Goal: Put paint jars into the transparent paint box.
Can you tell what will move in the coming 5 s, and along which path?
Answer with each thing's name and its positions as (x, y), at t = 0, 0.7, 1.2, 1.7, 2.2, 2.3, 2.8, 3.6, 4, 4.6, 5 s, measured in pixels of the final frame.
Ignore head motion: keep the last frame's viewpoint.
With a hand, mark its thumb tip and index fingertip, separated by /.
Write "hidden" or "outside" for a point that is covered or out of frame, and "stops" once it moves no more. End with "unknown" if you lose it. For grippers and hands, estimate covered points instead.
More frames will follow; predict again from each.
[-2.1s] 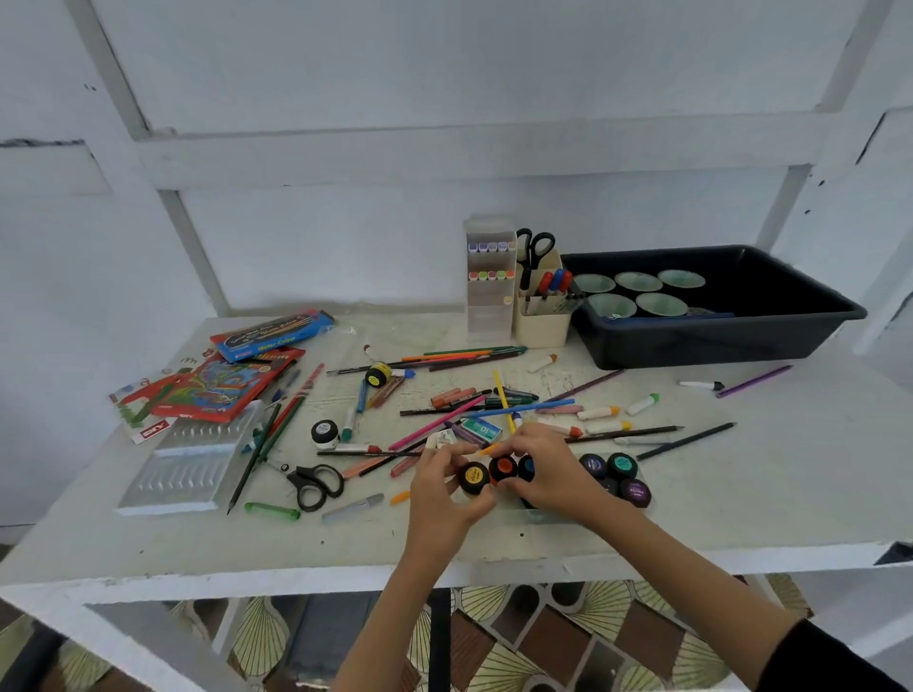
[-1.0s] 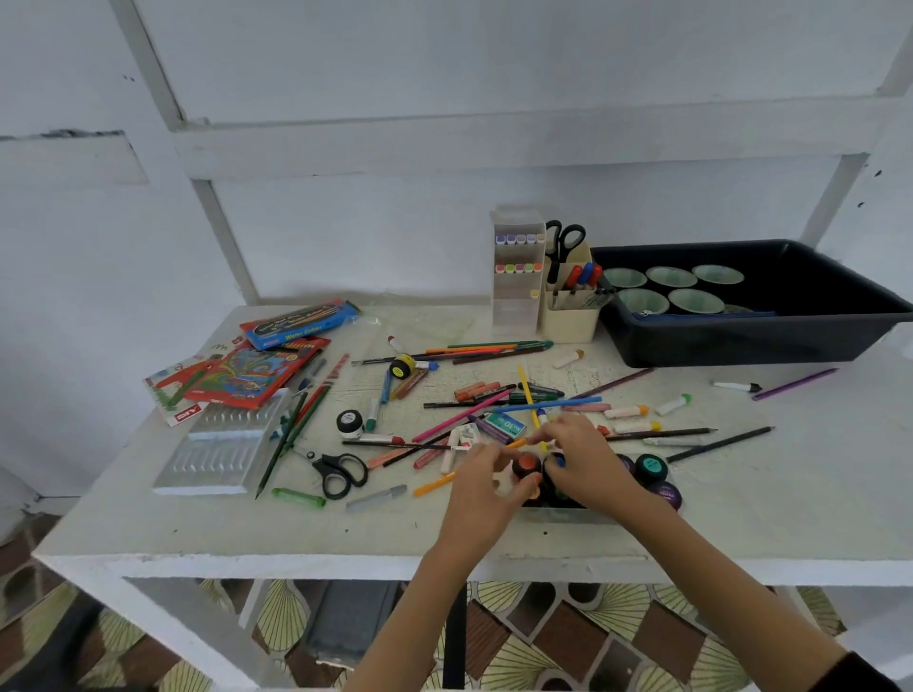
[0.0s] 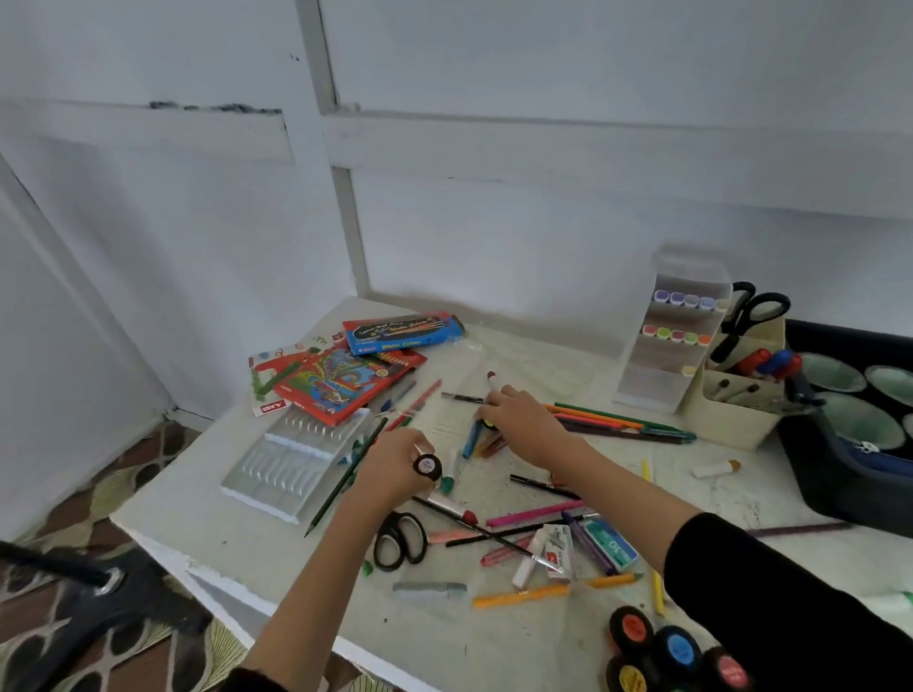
paint jar with white label: (427, 467) (565, 577) (589, 667) (590, 661) (581, 658) stops
lemon yellow paint jar: (528, 454) (584, 504) (620, 600) (619, 600) (593, 606) stops
transparent paint box lid: (531, 364) (531, 364) (531, 364) (531, 364) (531, 364) (531, 364) (531, 364) (531, 364) (531, 364) (529, 361) (529, 301)
left hand: (433, 480)/(430, 449) (579, 590)/(574, 543) (606, 680)/(595, 631) (612, 670)/(596, 621) (602, 656)/(574, 618) (598, 651)/(580, 624) (601, 653)/(578, 618) (542, 451)/(546, 449) (480, 330)/(486, 328) (496, 319)/(490, 312) (493, 252)/(501, 260)
right hand: (506, 419)/(472, 404) (567, 517)/(575, 485) (606, 609)/(611, 573) (608, 613)/(610, 567) (595, 619)/(572, 576) (593, 622)/(573, 591) (603, 615)/(570, 574) (602, 479)/(574, 466) (566, 368)/(560, 352) (531, 374)/(567, 350) (545, 326)/(563, 319)

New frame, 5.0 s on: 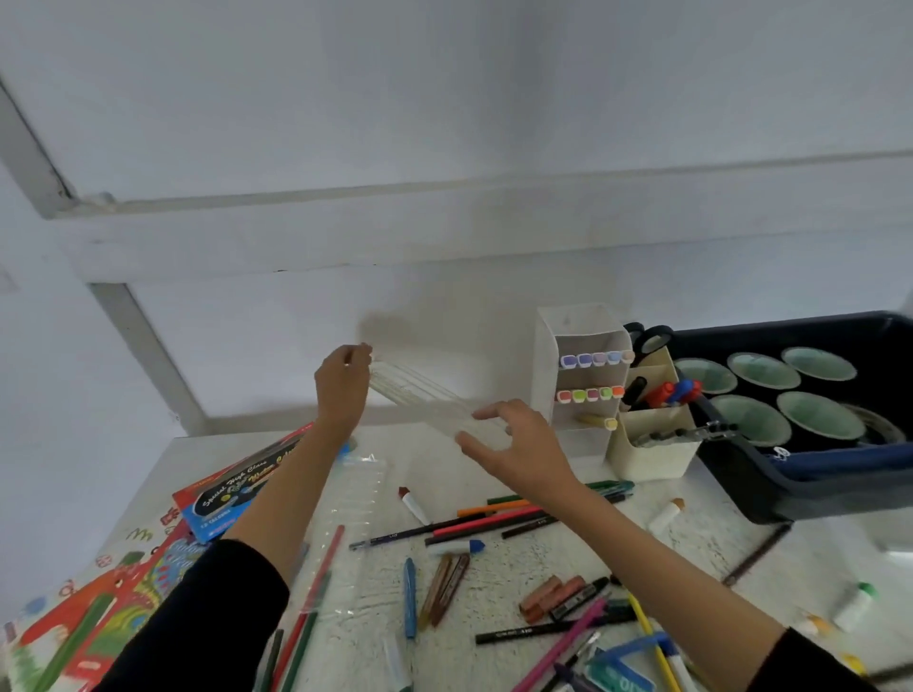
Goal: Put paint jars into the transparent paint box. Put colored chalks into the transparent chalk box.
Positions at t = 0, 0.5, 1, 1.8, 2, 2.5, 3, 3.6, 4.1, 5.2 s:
transparent paint box lid: (425, 399) (530, 487) outside outside outside outside outside outside outside outside
left hand: (361, 347)/(374, 353) (398, 425)/(438, 441) (579, 629)/(589, 666) outside outside outside outside outside outside outside
right hand: (457, 431)/(471, 411) (652, 471)/(607, 475) (855, 622)/(820, 606) outside outside outside outside outside outside outside

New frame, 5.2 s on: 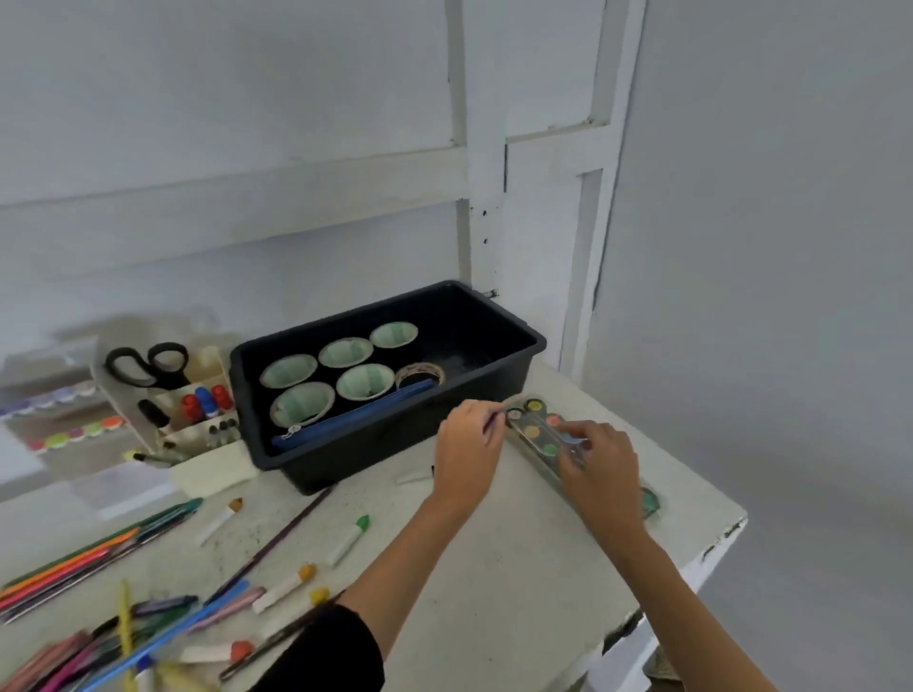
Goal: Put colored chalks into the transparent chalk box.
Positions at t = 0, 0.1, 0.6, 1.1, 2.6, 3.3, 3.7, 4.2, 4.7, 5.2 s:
transparent ribbed chalk tray: outside outside outside outside (25, 662) outside outside outside stops
red chalk in white wrapper: hidden hidden hidden hidden hidden (200, 669) (200, 669) (204, 658) outside outside
left hand: (501, 411)/(500, 403) (455, 424)/(460, 416) (84, 615)/(104, 594) outside outside outside outside outside outside outside
right hand: (563, 443)/(560, 429) (506, 445)/(501, 428) (173, 607)/(142, 615) outside (94, 588)/(81, 585) outside outside (204, 646)/(211, 620) outside outside

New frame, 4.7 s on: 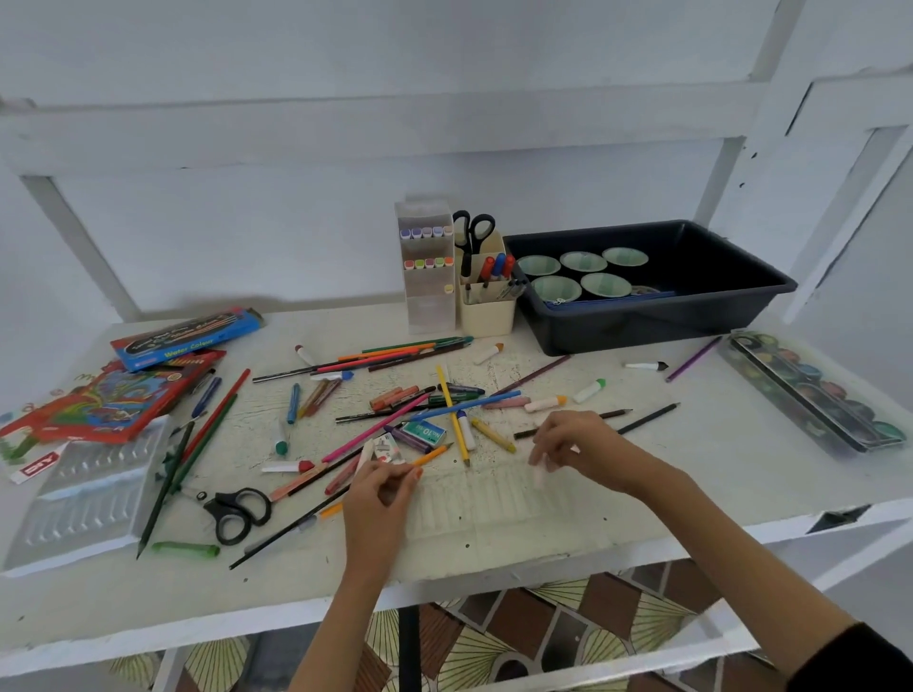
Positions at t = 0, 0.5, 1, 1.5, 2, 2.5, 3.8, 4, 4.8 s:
yellow chalk in white wrapper: (555, 417) (555, 417) (553, 415) (553, 408) (536, 488) stops
blue chalk in white wrapper: (466, 431) (466, 431) (466, 431) (466, 431) (466, 431) (466, 431) (519, 465) (524, 481) (523, 495)
right hand: (547, 459)/(530, 460) (539, 479)/(529, 468) (571, 404)/(561, 399) (551, 406)/(540, 401) (537, 474)/(533, 469) (524, 499)/(518, 468) (511, 460)/(506, 445) (516, 471)/(514, 455) (552, 389)/(554, 389)

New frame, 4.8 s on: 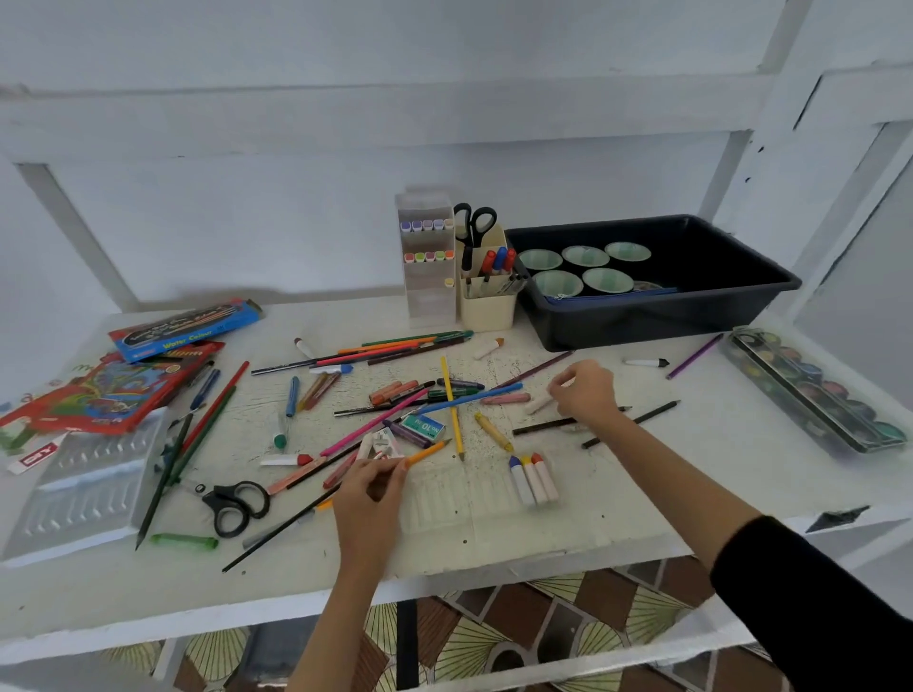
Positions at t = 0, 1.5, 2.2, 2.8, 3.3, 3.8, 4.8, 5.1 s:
orange chalk in white wrapper: (542, 401) (506, 490) (510, 484) (508, 499) stops
light green chalk in white wrapper: (589, 388) (589, 388) (589, 388) (597, 380) (588, 364) (517, 407) (484, 496) (485, 501)
black chalk in white wrapper: (645, 362) (645, 362) (645, 362) (649, 359) (632, 355) (542, 399) (496, 492) (498, 499)
left hand: (403, 463)/(405, 457) (410, 463)/(411, 460) (403, 459)/(403, 458) (596, 364)/(591, 360) (592, 366)/(589, 355) (524, 396)/(521, 384) (487, 475)/(480, 459) (487, 479)/(483, 465)
right hand: (552, 385)/(554, 385) (495, 477)/(513, 471) (514, 455)/(514, 447) (671, 362)/(670, 366) (637, 362)/(634, 353) (535, 394)/(541, 381) (493, 483)/(484, 456) (495, 483)/(485, 462)

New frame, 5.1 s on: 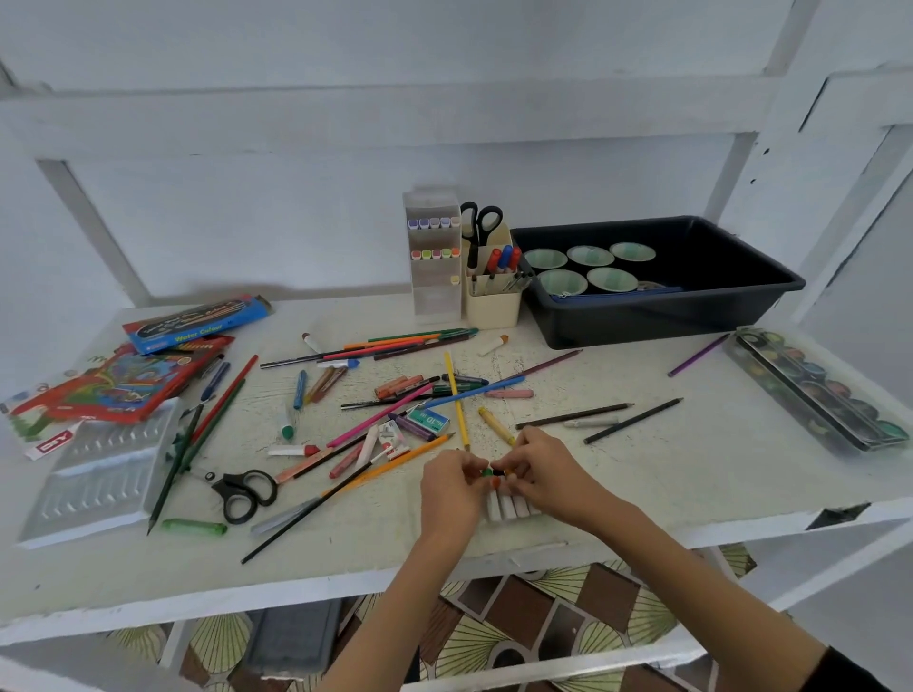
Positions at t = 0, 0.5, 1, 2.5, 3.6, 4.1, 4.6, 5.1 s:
ochre chalk in white wrapper: (494, 345) (494, 345) (494, 345) (474, 461) (474, 499) stops
red-orange chalk in white wrapper: (368, 445) (368, 445) (368, 445) (372, 453) (457, 475) (470, 502) (471, 511) (468, 491)
left hand: (490, 472)/(486, 458) (485, 470)/(492, 466) (467, 434)/(474, 429) (381, 444)/(366, 433) (454, 473)/(452, 469) (464, 489)/(466, 485) (463, 482)/(462, 468) (443, 453)/(442, 447)
right hand: (498, 475)/(488, 455) (499, 470)/(492, 458) (499, 442)/(491, 443) (463, 452)/(469, 438) (465, 492)/(472, 477) (474, 483)/(469, 464) (485, 486)/(461, 464) (469, 456)/(458, 452)

